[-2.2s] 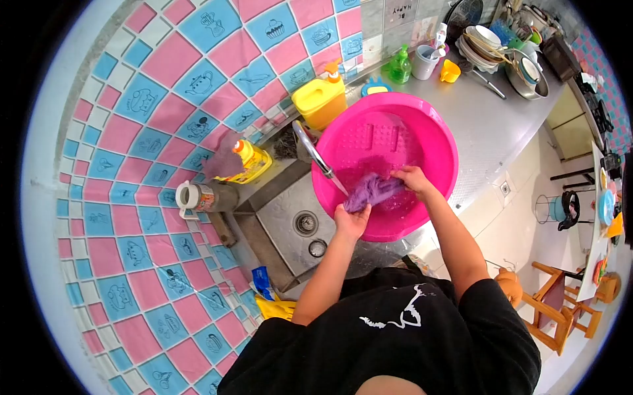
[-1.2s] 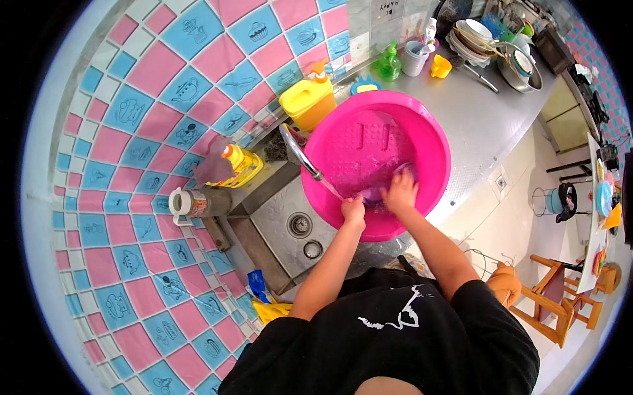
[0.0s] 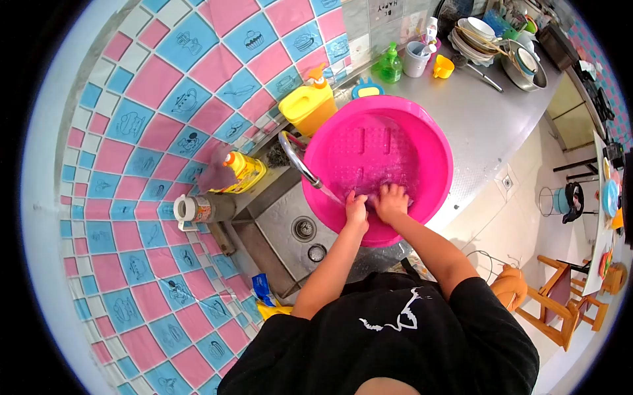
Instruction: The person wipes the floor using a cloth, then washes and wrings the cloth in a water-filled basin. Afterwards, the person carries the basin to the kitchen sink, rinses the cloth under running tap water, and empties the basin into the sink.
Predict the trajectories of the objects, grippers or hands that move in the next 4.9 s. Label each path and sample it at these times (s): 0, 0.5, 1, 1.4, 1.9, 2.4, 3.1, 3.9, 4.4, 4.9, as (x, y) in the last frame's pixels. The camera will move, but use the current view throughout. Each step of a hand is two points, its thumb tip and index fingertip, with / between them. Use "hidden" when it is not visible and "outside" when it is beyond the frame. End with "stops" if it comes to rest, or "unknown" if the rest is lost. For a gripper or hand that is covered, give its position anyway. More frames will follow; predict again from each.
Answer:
purple cloth: (373, 200) (360, 192) (372, 199) (369, 195) (360, 191) (380, 200) (379, 202) (374, 195) (371, 192) (366, 195)
left hand: (365, 197)/(356, 188) (349, 181)/(368, 181) (359, 183)/(359, 183) (361, 193)/(356, 192) (350, 184)/(372, 185) (360, 203)/(360, 189) (370, 193)/(369, 196) (336, 198)/(336, 199) (326, 200)/(326, 202) (352, 197)/(344, 193)
right hand: (376, 200)/(386, 188) (360, 187)/(360, 182) (383, 188)/(391, 186) (376, 203)/(379, 191) (354, 193)/(366, 188) (401, 180)/(406, 171) (384, 208)/(383, 195) (422, 193)/(429, 184) (416, 176)/(430, 187) (420, 154)/(414, 156)

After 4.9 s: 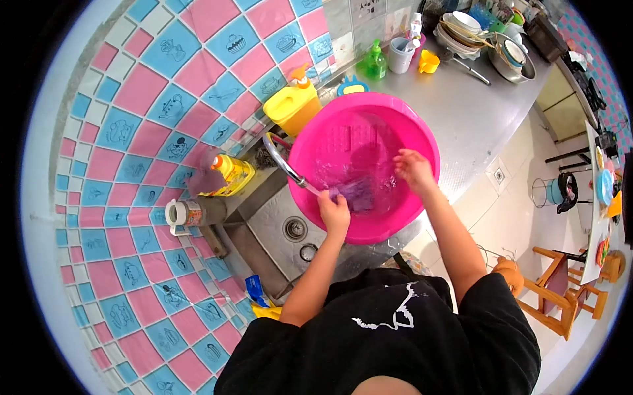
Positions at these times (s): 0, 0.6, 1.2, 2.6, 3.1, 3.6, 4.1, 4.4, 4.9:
purple cloth: (353, 193) (354, 193) (363, 190) (367, 182) (372, 187) (373, 173) (371, 187) (374, 174) (369, 191)
left hand: (339, 195)/(331, 191) (348, 173)/(362, 179) (346, 188)/(328, 182) (355, 202)/(357, 187) (354, 199)/(345, 192) (335, 178)/(331, 180) (353, 187)/(349, 186) (325, 170)/(324, 169) (356, 190)/(353, 182)
right hand: (406, 150)/(400, 151) (351, 184)/(353, 182) (386, 171)/(394, 171) (374, 204)/(374, 197) (390, 177)/(393, 169) (403, 157)/(412, 153) (384, 172)/(388, 168) (413, 143)/(412, 144) (377, 196)/(375, 182)

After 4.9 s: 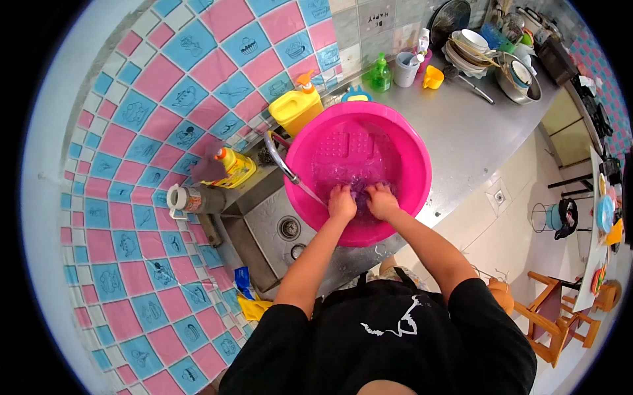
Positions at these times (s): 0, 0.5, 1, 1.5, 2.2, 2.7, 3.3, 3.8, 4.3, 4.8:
purple cloth: (362, 197) (359, 190) (351, 180) (346, 200) (358, 201) (352, 184) (357, 204) (359, 199) (352, 197) (359, 203)
left hand: (349, 195)/(348, 187) (359, 193)/(354, 183) (345, 185)/(339, 173) (338, 184)/(347, 188) (350, 194)/(337, 193) (344, 186)/(351, 181) (365, 202)/(366, 199) (367, 205)/(366, 202) (362, 213)/(357, 211) (355, 205)/(353, 199)
right hand: (369, 202)/(368, 189) (359, 206)/(362, 177) (363, 180)/(359, 171) (336, 205)/(339, 197) (369, 195)/(370, 188) (357, 187)/(352, 178) (352, 183)/(355, 176) (355, 185)/(354, 170) (362, 191)/(360, 184) (362, 212)/(365, 204)

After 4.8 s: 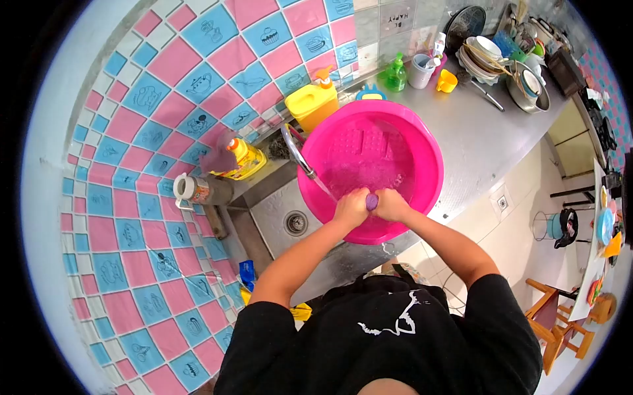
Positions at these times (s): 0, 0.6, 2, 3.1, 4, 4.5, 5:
purple cloth: (372, 201) (395, 185) (408, 193) (457, 182) (496, 139) (464, 117) (328, 166)
pink plastic basin: (370, 171) (370, 171) (370, 171) (376, 178) (432, 191) (438, 174) (423, 154)
left hand: (368, 203)/(365, 197) (347, 205)/(355, 204) (292, 138)/(284, 132) (329, 219)/(318, 207) (384, 235)/(386, 228) (397, 226)/(404, 219) (413, 208)/(423, 204)
right hand: (374, 210)/(377, 203) (388, 206)/(390, 201) (396, 205)/(399, 201) (442, 189)/(446, 183) (484, 158)/(490, 144) (457, 135)/(463, 119) (341, 170)/(346, 151)

